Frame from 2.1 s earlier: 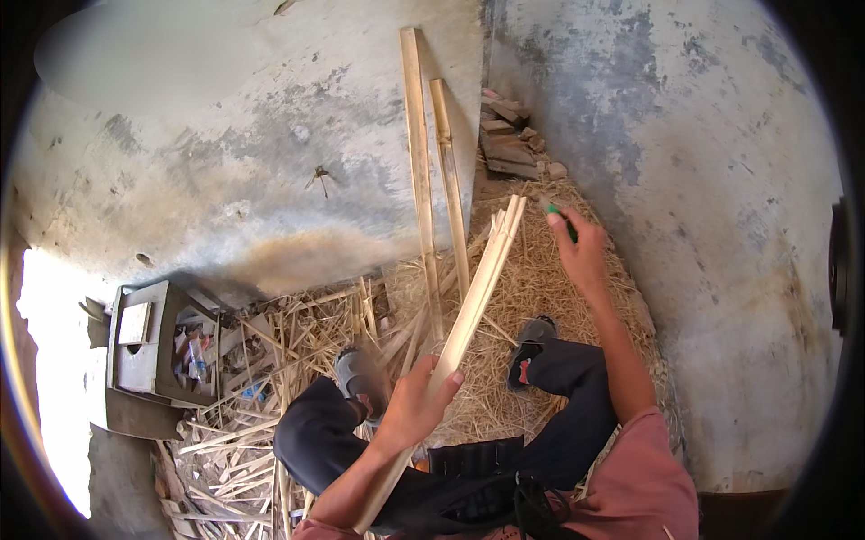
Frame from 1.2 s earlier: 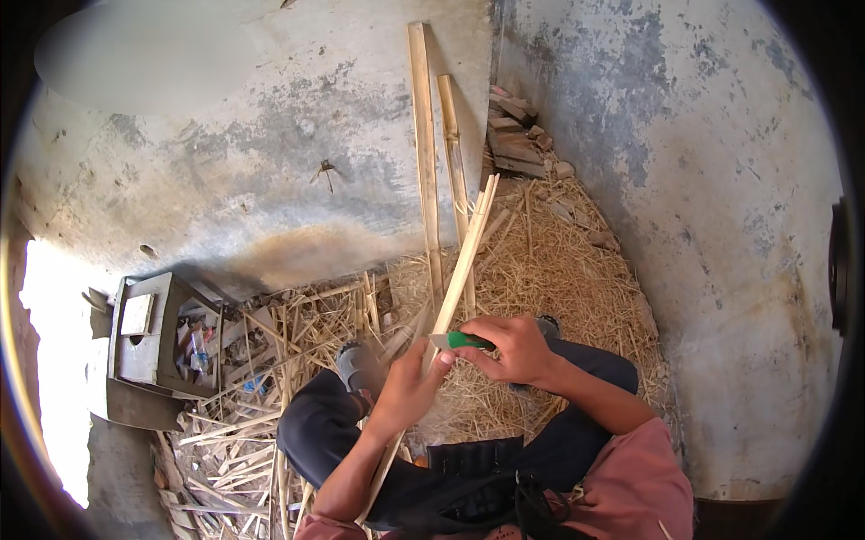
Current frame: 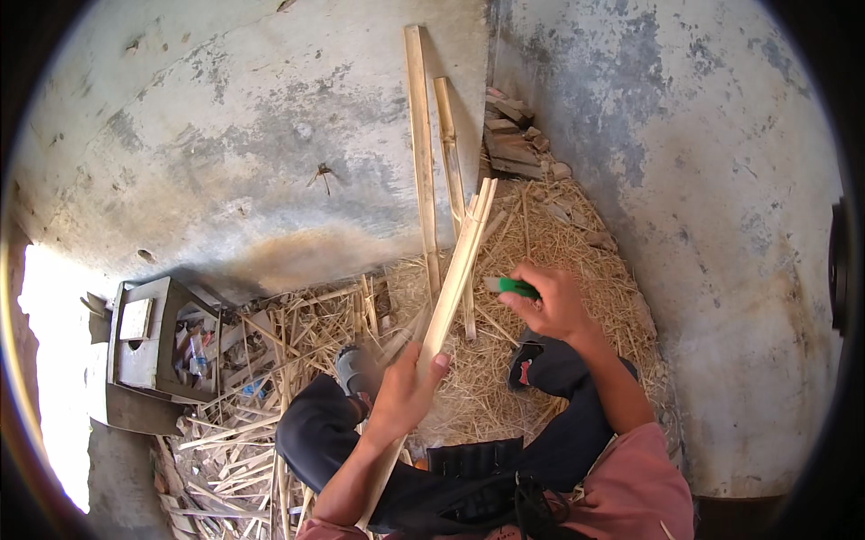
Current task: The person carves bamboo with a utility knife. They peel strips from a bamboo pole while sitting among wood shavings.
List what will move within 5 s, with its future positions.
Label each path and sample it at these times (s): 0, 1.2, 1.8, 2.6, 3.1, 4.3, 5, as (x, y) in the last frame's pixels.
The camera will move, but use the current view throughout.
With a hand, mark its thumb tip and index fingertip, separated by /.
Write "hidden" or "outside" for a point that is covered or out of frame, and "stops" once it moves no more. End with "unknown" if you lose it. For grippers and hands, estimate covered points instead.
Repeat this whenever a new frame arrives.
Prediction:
split bamboo strip: (432, 348) (449, 364) (429, 351) (428, 349) (426, 349) (429, 350) (445, 368)
green utility knife: (516, 288) (558, 229) (516, 284) (468, 342) (469, 336) (491, 300) (563, 225)
left hand: (443, 356)/(432, 363) (459, 379)/(438, 380) (451, 364)/(426, 355) (441, 356)/(438, 353) (441, 354)/(435, 356) (438, 362)/(437, 352) (458, 381)/(455, 388)
right hand: (502, 297)/(512, 286) (546, 228)/(547, 226) (500, 290)/(506, 278) (456, 354)/(463, 337) (457, 352)/(465, 333) (476, 311)/(487, 294) (549, 224)/(555, 229)

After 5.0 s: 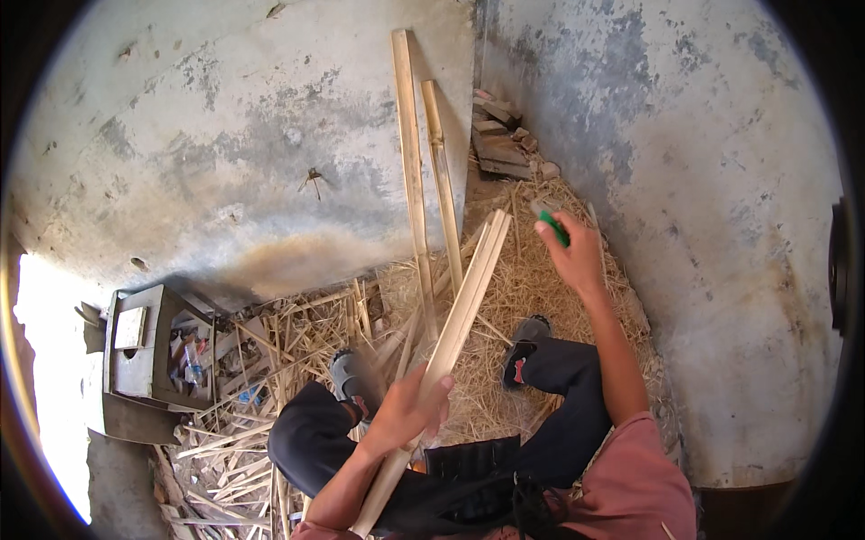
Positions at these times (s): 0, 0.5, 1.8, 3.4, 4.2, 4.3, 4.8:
split bamboo strip: (439, 367) (441, 361) (419, 362) (420, 364) (442, 381) (438, 380) (424, 369)
green utility knife: (553, 224) (521, 279) (465, 333) (468, 330) (550, 226) (561, 223) (475, 321)
left hand: (452, 380)/(450, 387) (454, 372)/(446, 393) (438, 352)/(435, 350) (439, 356)/(431, 351) (460, 381)/(447, 379) (460, 379)/(447, 375) (446, 362)/(441, 355)
right hand: (539, 223)/(545, 229) (497, 277)/(477, 262) (451, 348)/(459, 327) (456, 342)/(463, 324) (537, 225)/(538, 226) (547, 222)/(547, 227) (465, 330)/(473, 313)

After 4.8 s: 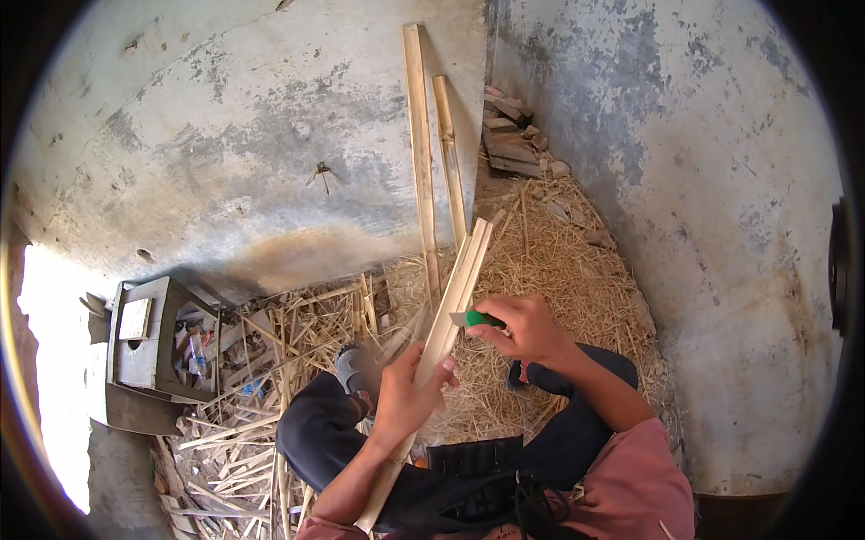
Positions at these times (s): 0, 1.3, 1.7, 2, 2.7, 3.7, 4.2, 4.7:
split bamboo strip: (428, 367) (434, 378) (440, 384) (449, 387) (452, 385) (450, 385) (456, 383) (477, 367)
green utility knife: (481, 320) (535, 245) (550, 259) (523, 274) (534, 267) (538, 269) (542, 266) (562, 254)
left hand: (451, 360)/(446, 354) (453, 375)/(456, 371) (456, 370)/(460, 382) (458, 363)/(472, 379) (469, 361)/(488, 366) (468, 364)/(482, 361) (481, 383)/(484, 370) (478, 378)/(494, 377)
right hand: (471, 329)/(479, 312) (525, 242)/(529, 239) (540, 234)/(517, 237) (510, 267)/(486, 263) (497, 268)/(500, 260) (499, 269)/(494, 251) (508, 264)/(499, 245) (538, 248)/(523, 239)

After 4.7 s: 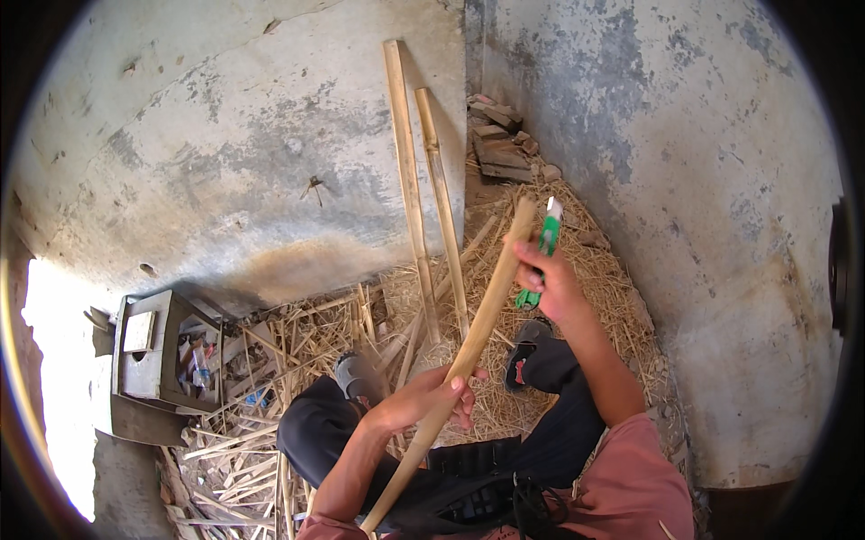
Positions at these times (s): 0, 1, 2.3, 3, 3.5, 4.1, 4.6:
split bamboo strip: (464, 364) (487, 338) (430, 306) (432, 309) (446, 317) (427, 305) (427, 307)
green utility knife: (543, 252) (564, 244) (445, 350) (446, 348) (514, 264) (451, 345) (451, 343)
left hand: (463, 374)/(482, 375) (477, 398)/(470, 385) (441, 357)/(428, 344) (435, 353)/(428, 364) (447, 363)/(432, 368) (434, 353)/(422, 349) (436, 352)/(420, 357)
right hand: (519, 247)/(505, 240) (535, 228)/(526, 215) (440, 361)/(444, 345) (440, 358)/(447, 343) (500, 268)/(506, 260) (443, 358)/(445, 338) (442, 355)/(446, 337)

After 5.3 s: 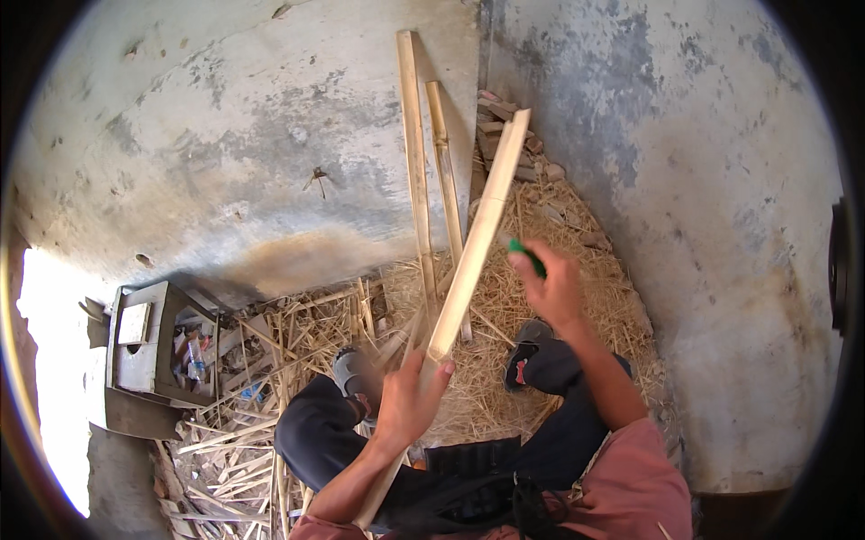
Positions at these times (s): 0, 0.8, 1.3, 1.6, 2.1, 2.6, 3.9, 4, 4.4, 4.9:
split bamboo strip: (451, 319) (430, 298) (428, 306) (428, 311) (426, 318) (425, 314) (448, 328) (440, 324) (431, 306) (428, 307)
green utility knife: (526, 255) (462, 336) (464, 333) (463, 331) (464, 330) (461, 328) (530, 258) (507, 283) (465, 338) (459, 339)
left hand: (447, 364)/(433, 362) (432, 351)/(419, 341) (432, 352)/(419, 344) (431, 353)/(418, 345) (429, 354)/(416, 343) (428, 355)/(414, 346) (448, 375)/(437, 366) (444, 371)/(433, 363) (438, 361)/(424, 353) (430, 352)/(410, 361)
right hand: (511, 256)/(515, 247) (450, 349)/(453, 331) (451, 346)/(456, 327) (451, 345)/(457, 326) (451, 343)/(457, 325) (449, 341)/(455, 324) (517, 261)/(517, 255) (493, 290)/(495, 279) (453, 351)/(457, 332) (449, 352)/(456, 334)

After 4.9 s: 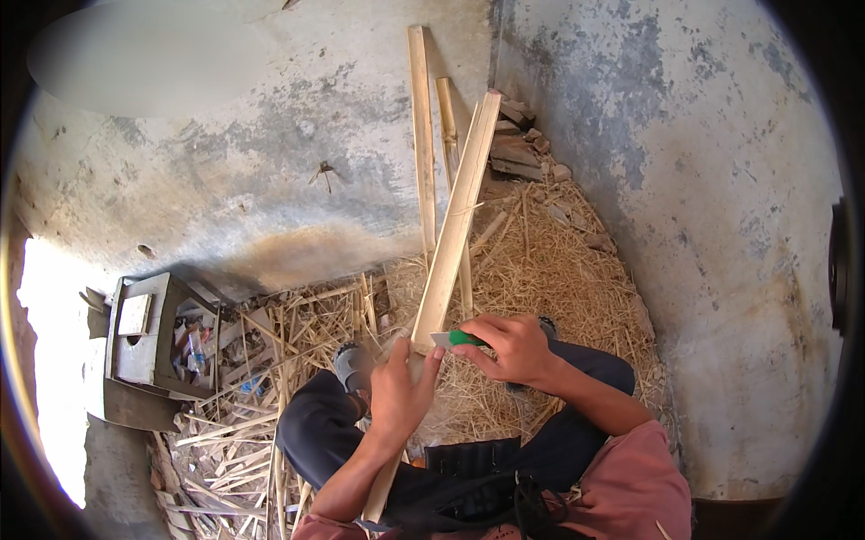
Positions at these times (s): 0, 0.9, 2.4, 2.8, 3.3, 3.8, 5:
split bamboo strip: (437, 305) (438, 306) (461, 338) (449, 356) (449, 364) (434, 349) (428, 334)
green utility knife: (466, 339) (475, 327) (574, 232) (518, 278) (518, 296) (510, 312) (459, 375)
left hand: (437, 350)/(416, 359) (440, 352)/(417, 361) (451, 401)/(426, 402) (447, 421)/(423, 420) (446, 403)/(431, 401) (434, 404)/(421, 403) (427, 395)/(418, 405)
right hand: (456, 351)/(463, 333) (460, 340)/(471, 321) (562, 227)/(562, 229) (488, 290)/(483, 283) (497, 297)/(489, 304) (485, 330)/(497, 309) (446, 388)/(456, 367)

